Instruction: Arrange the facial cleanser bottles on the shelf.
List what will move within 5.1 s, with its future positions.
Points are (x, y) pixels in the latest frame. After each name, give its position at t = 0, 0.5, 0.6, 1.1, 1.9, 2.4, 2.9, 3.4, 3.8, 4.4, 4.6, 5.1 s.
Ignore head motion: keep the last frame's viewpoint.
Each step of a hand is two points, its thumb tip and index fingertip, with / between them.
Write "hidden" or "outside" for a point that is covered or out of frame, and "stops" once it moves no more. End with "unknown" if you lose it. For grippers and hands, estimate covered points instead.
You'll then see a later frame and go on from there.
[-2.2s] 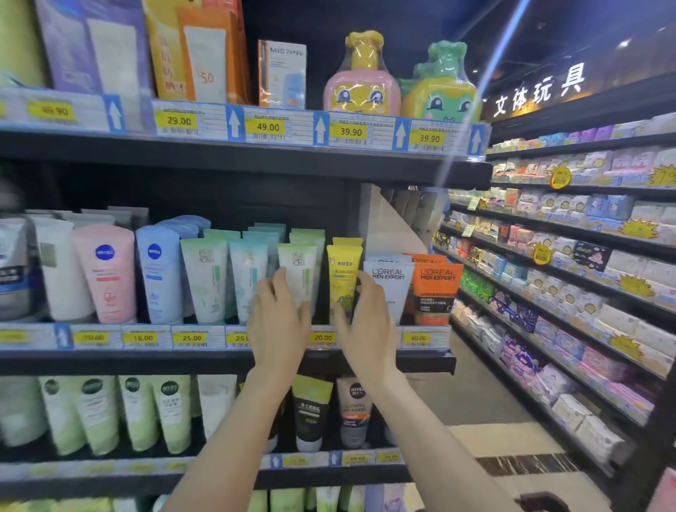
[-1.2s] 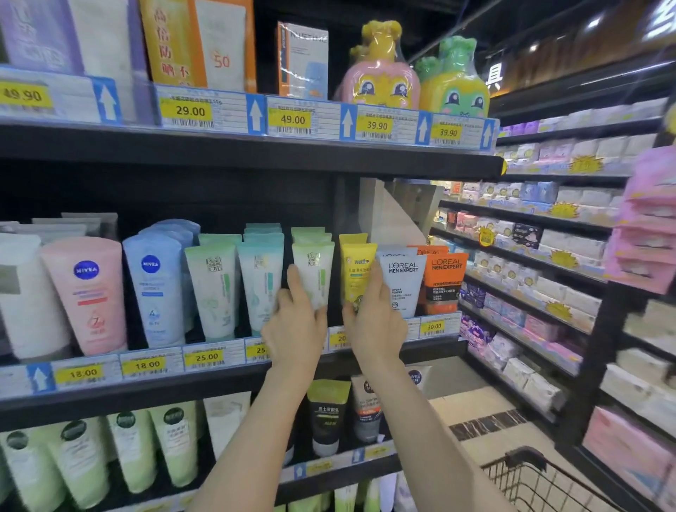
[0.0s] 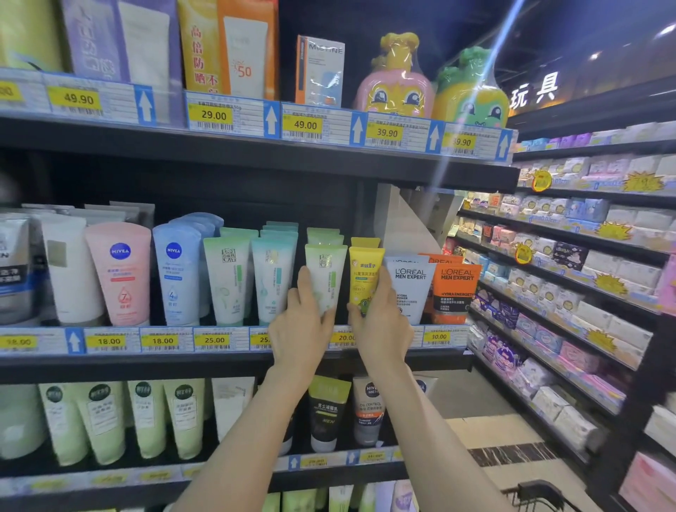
left hand: (331, 301)/(298, 262) (333, 300)/(300, 260) (334, 300)/(301, 261) (282, 318)/(273, 302) (233, 309)/(211, 274) (242, 292)/(211, 255) (237, 294)/(206, 255) (237, 296)/(205, 257) (239, 296)/(205, 258) (198, 307)/(194, 284) (166, 314)/(165, 288) (82, 341)/(74, 320)
right hand: (354, 299)/(387, 263) (355, 300)/(387, 263) (358, 300)/(387, 265) (321, 316)/(331, 289) (259, 303)/(286, 257) (263, 297)/(297, 253) (268, 299)/(301, 255) (268, 301)/(301, 255) (269, 302)/(303, 257) (264, 312)/(275, 293) (236, 316)/(249, 295) (160, 325)/(172, 289)

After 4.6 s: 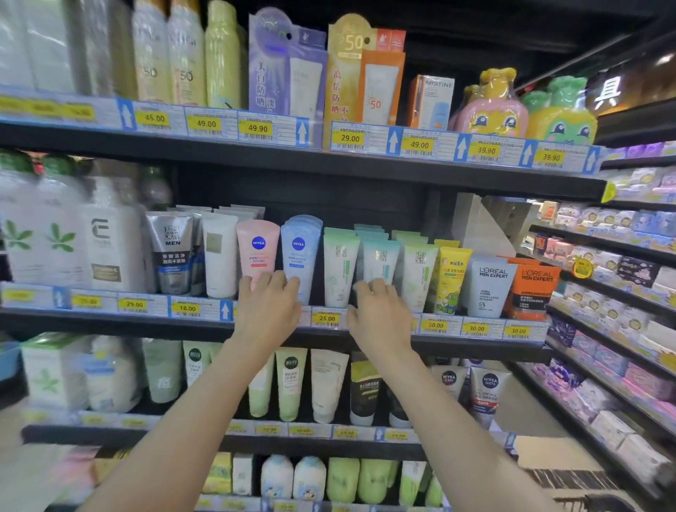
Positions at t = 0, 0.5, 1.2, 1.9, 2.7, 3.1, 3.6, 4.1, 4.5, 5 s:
left hand: (299, 293)/(294, 273) (239, 309)/(233, 293) (261, 286)/(242, 253) (265, 276)/(238, 242) (265, 285)/(240, 255) (269, 293)/(244, 263) (267, 293)/(242, 263) (229, 274)/(212, 248) (180, 292)/(174, 271) (174, 276)/(168, 249)
right hand: (351, 298)/(358, 282) (296, 300)/(302, 273) (284, 279)/(310, 241) (290, 277)/(316, 239) (288, 281)/(317, 240) (289, 281)/(318, 241) (288, 283)/(317, 241) (288, 281)/(310, 249) (239, 268)/(251, 251) (203, 282)/(215, 256)

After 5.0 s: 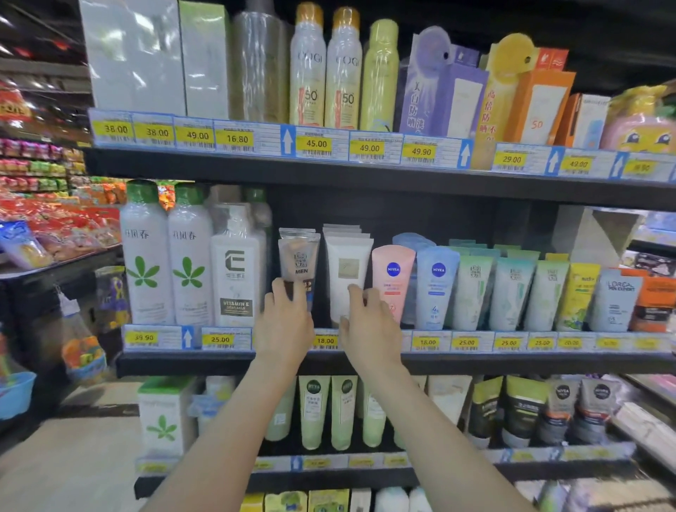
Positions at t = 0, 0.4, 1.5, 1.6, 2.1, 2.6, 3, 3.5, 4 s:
left hand: (306, 307)/(295, 278) (309, 297)/(289, 258) (306, 297)/(281, 254) (306, 296)/(281, 254) (306, 298)/(280, 254) (306, 300)/(278, 256) (308, 301)/(280, 258) (308, 303)/(278, 260) (300, 322)/(288, 309)
right hand: (343, 312)/(350, 283) (331, 300)/(356, 256) (336, 295)/(361, 254) (335, 295)/(361, 254) (332, 300)/(360, 255) (331, 303)/(363, 259) (333, 304)/(365, 260) (332, 306)/(365, 261) (363, 317)/(371, 302)

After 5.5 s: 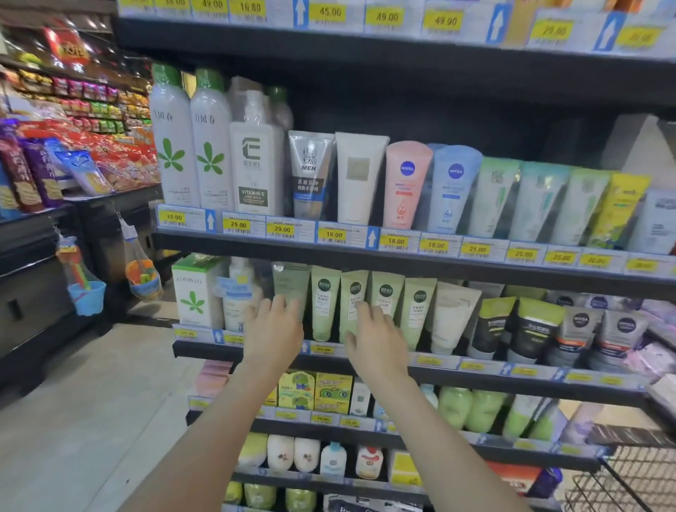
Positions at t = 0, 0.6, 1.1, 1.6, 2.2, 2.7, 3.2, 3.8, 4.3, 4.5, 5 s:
wide sage green tube: (290, 287) (291, 289) (291, 288) (291, 289) (288, 295) (286, 298) stops
slim green tube with round logo: (353, 301) (353, 301) (353, 301) (353, 301) (353, 301) (353, 301) (353, 301) (353, 301) (353, 301) (353, 301) (362, 318)
left hand: (291, 331)/(287, 316) (297, 310)/(275, 282) (302, 309)/(271, 277) (302, 308)/(270, 278) (300, 313)/(265, 282) (303, 327)/(267, 293) (297, 327)/(271, 300) (353, 320)/(354, 299) (355, 320)/(356, 295) (354, 318)/(356, 297) (349, 318)/(354, 301)
right hand: (350, 325)/(358, 299) (310, 333)/(332, 302) (314, 313)/(343, 286) (318, 312)/(344, 286) (316, 316)/(344, 290) (315, 317)/(346, 291) (325, 318)/(349, 295) (382, 326)/(401, 306) (373, 319)/(403, 294) (375, 318)/(405, 294) (372, 313)/(400, 289)

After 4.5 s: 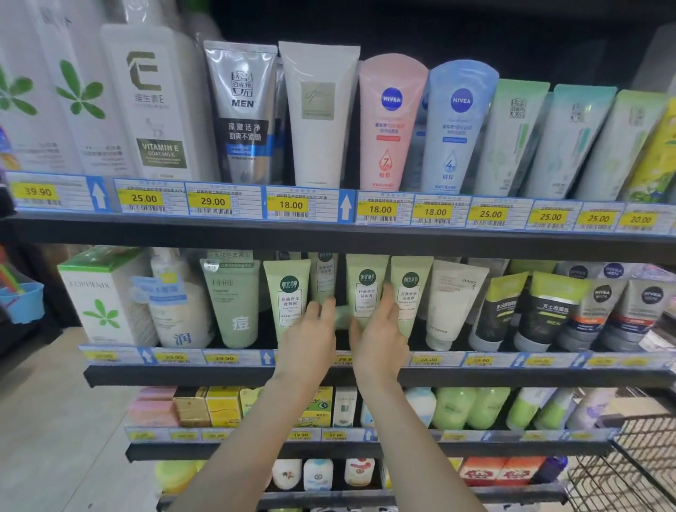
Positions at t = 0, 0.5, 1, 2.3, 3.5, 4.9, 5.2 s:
slim green tube with round logo: (341, 316) (340, 316) (359, 316) (349, 298) (332, 298) (327, 303) (327, 293)
slim green tube with round logo: (365, 292) (363, 292) (390, 304) (396, 302) (371, 301) stops
left hand: (329, 316)/(331, 287) (323, 316)/(328, 293) (342, 316)/(350, 292) (350, 323)/(328, 308) (343, 329)/(308, 310) (322, 337)/(299, 332) (262, 339)/(250, 323)
right hand: (357, 313)/(392, 279) (352, 308)/(386, 274) (378, 327)/(406, 293) (377, 320)/(410, 290) (358, 324)/(391, 296) (359, 332)/(385, 307) (325, 341)/(344, 310)

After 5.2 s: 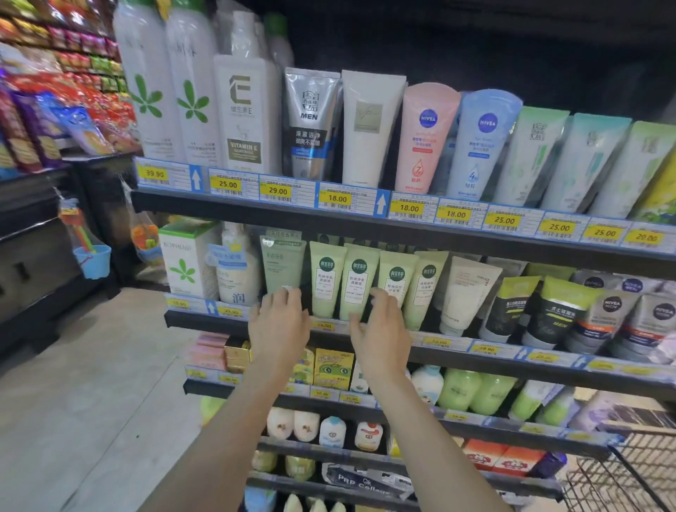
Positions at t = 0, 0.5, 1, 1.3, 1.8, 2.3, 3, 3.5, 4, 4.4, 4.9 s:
slim green tube with round logo: (325, 280) (325, 280) (325, 277) (326, 275) (328, 276) (321, 271) (329, 268) (332, 270) (333, 268) (339, 264) (328, 271)
left hand: (303, 304)/(294, 290) (263, 294)/(259, 275) (291, 293)/(259, 260) (297, 290)/(262, 255) (294, 289)/(260, 254) (289, 290)/(256, 255) (288, 290)/(255, 254) (283, 295)/(250, 260) (321, 284)/(318, 262) (336, 281)/(328, 258) (334, 288)/(317, 265)
right hand: (353, 312)/(371, 289) (321, 301)/(347, 274) (313, 298)/(348, 271) (308, 292)/(343, 264) (311, 291)/(343, 263) (308, 291)/(337, 264) (309, 292)/(331, 275) (314, 297)/(334, 280) (336, 295)/(364, 288) (351, 295)/(370, 283) (351, 298)/(370, 281)

